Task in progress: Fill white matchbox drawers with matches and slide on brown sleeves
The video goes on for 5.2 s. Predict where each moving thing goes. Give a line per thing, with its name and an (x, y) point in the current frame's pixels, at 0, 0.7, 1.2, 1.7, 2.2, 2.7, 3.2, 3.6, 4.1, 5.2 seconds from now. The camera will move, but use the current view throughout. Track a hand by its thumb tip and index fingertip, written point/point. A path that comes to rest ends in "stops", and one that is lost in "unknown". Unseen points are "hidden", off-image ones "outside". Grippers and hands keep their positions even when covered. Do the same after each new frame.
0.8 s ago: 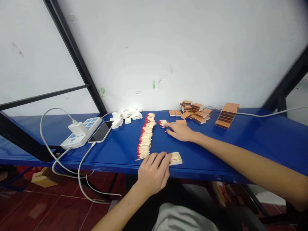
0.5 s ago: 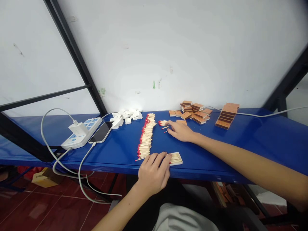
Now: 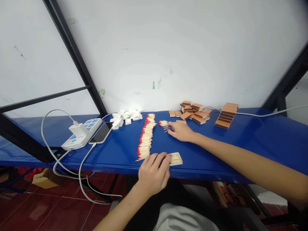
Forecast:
right hand: (169, 130)/(168, 130) (169, 128)/(166, 127) (169, 129)/(166, 129) (167, 130)/(167, 132) (168, 129)/(165, 129) (169, 129)/(165, 129) (169, 127)/(164, 129) (168, 128)/(166, 127) (168, 129)/(163, 126) (167, 128)/(163, 125)

